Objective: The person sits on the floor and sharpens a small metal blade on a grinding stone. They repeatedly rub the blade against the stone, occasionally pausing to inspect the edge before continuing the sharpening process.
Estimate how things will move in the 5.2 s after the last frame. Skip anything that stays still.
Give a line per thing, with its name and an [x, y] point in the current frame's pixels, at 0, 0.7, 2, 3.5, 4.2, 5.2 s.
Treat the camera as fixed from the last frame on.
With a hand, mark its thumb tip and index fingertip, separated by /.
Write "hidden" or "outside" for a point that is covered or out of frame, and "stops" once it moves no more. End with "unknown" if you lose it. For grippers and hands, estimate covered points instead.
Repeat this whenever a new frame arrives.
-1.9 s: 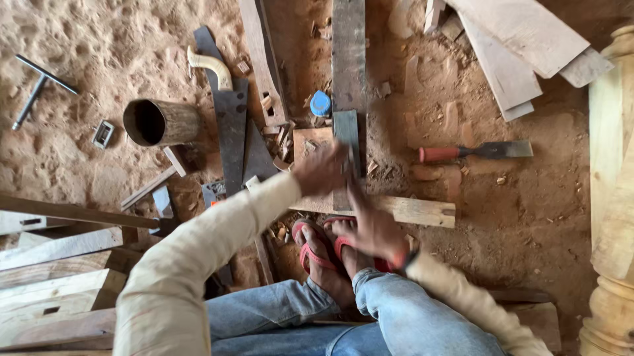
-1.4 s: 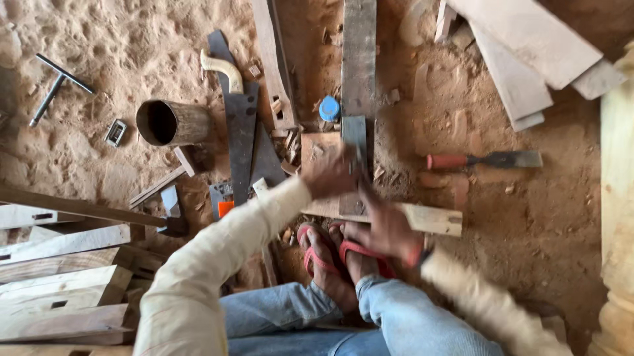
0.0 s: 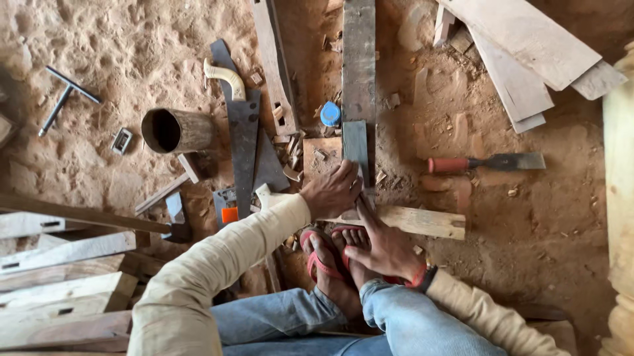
small metal blade in sharpening holder: [358, 188] [355, 123] [357, 166] [162, 121] [155, 122] [145, 121]
left hand: [353, 184]/[354, 175] [353, 138]/[351, 131] [349, 168]/[352, 161] [174, 130]/[159, 125] [162, 126]/[152, 119] [186, 119]/[179, 117]
right hand: [348, 251]/[364, 194] [344, 183]/[360, 140] [345, 224]/[366, 172] [496, 156]/[519, 136] [494, 165]/[521, 143] [488, 166]/[515, 143]

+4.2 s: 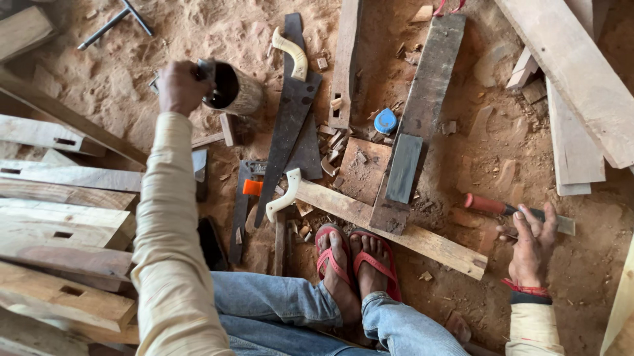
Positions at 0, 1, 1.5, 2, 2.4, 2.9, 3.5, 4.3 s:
small metal blade in sharpening holder: [205, 73] [197, 69] [192, 66] [204, 72] [353, 146] [425, 213] [427, 212] [427, 219]
left hand: [211, 79]/[203, 70] [236, 80]/[228, 75] [199, 69]/[181, 59] [213, 72]/[195, 63] [346, 153]/[350, 134] [412, 214]/[429, 199] [417, 216]/[423, 203] [414, 228]/[423, 209]
right hand: [521, 217]/[550, 204] [515, 217]/[545, 202] [505, 215]/[536, 201] [496, 215]/[525, 199] [454, 211]/[475, 187] [425, 244]/[441, 203] [432, 238]/[446, 214] [438, 238]/[448, 210]

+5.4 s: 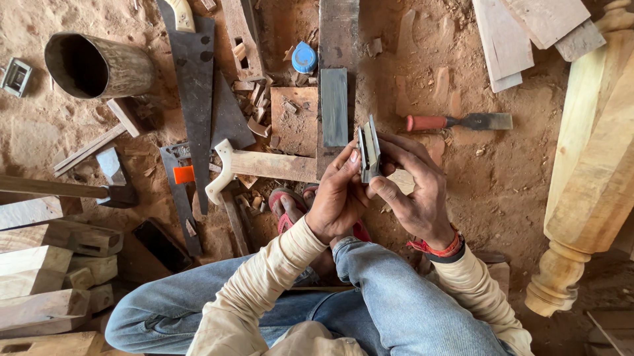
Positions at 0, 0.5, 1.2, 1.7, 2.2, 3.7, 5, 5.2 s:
small metal blade in sharpening holder: [369, 150] [373, 148] [376, 146] [376, 146] [321, 87] [320, 103] [312, 118] [311, 67]
left hand: [354, 155]/[373, 137] [362, 157]/[374, 133] [363, 154]/[375, 130] [362, 153]/[373, 130] [335, 102]/[321, 80] [326, 114]/[322, 91] [324, 102]/[321, 95] [320, 84]/[312, 74]
right hand: [374, 177]/[381, 137] [380, 177]/[386, 136] [381, 178]/[388, 134] [385, 178]/[388, 136] [383, 151]/[393, 117] [338, 117]/[335, 101] [335, 109]/[325, 86] [329, 91]/[323, 70]

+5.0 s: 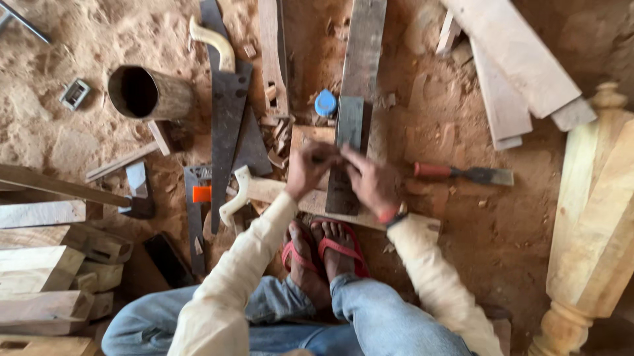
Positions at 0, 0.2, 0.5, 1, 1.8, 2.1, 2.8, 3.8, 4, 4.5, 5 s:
small metal blade in sharpening holder: [328, 156] [332, 112] [330, 135] [331, 119] [328, 139] [330, 151] [333, 110] [341, 144] [342, 131] [345, 113] [343, 112]
left hand: [341, 143]/[339, 137] [339, 127]/[332, 118] [339, 134]/[338, 130] [337, 130]/[332, 120] [338, 139]/[335, 132] [340, 139]/[338, 136] [337, 119]/[332, 110] [349, 144]/[349, 134] [349, 134]/[346, 127] [351, 122]/[348, 111] [350, 121]/[346, 111]
right hand: [350, 150]/[343, 130] [346, 134]/[342, 116] [350, 147]/[342, 125] [347, 138]/[343, 121] [348, 149]/[343, 128] [348, 151]/[346, 132] [345, 132]/[344, 115] [360, 149]/[358, 128] [363, 144]/[361, 123] [362, 133]/[360, 114] [359, 132]/[356, 113]

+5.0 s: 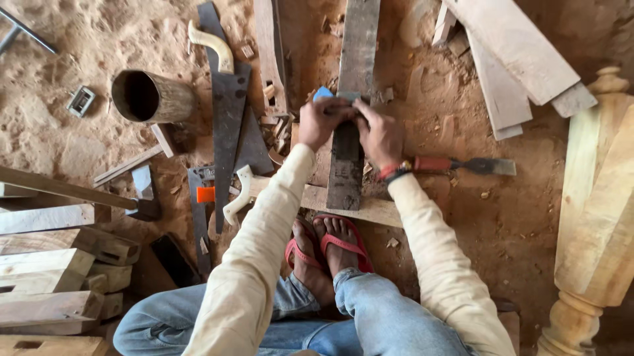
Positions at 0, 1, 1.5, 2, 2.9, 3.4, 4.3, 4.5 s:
small metal blade in sharpening holder: [342, 109] [344, 136] [343, 100] [343, 98] [360, 161] [366, 141] [362, 137] [360, 182]
left hand: [349, 117]/[344, 108] [349, 129]/[347, 120] [341, 107]/[339, 87] [342, 109]/[345, 100] [350, 164]/[355, 155] [350, 151]/[355, 138] [350, 148]/[355, 133] [348, 181]/[353, 166]
right hand: [358, 128]/[354, 108] [363, 136]/[358, 115] [359, 107]/[360, 92] [346, 86]/[350, 85] [384, 158]/[374, 145] [379, 158]/[376, 143] [378, 151]/[374, 138] [379, 180]/[372, 168]

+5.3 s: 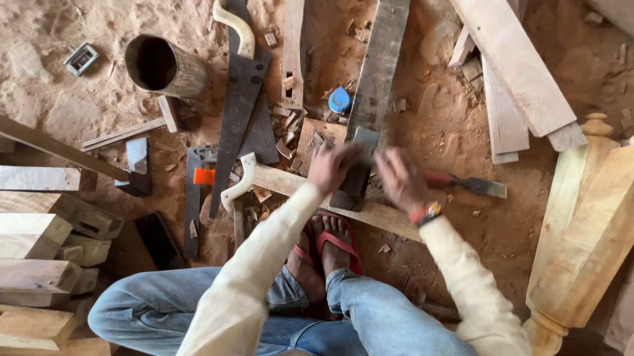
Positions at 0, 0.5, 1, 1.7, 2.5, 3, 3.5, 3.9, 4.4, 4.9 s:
small metal blade in sharpening holder: [365, 156] [361, 172] [363, 183] [368, 159] [362, 175] [368, 162] [368, 160] [368, 162] [367, 162] [363, 170]
left hand: [352, 159]/[361, 144] [352, 173]/[358, 159] [350, 182]/[354, 166] [353, 166]/[358, 149] [349, 181]/[352, 166] [355, 173]/[357, 157] [356, 172]/[358, 155] [356, 175]/[357, 162] [356, 170]/[360, 154] [354, 176]/[359, 159]
right hand: [380, 164]/[376, 153] [375, 177]/[371, 165] [373, 183]/[371, 171] [378, 175]/[378, 163] [380, 186]/[375, 175] [380, 174]/[381, 162] [379, 173]/[378, 161] [381, 176]/[379, 160] [377, 179]/[379, 164] [378, 178]/[374, 167]

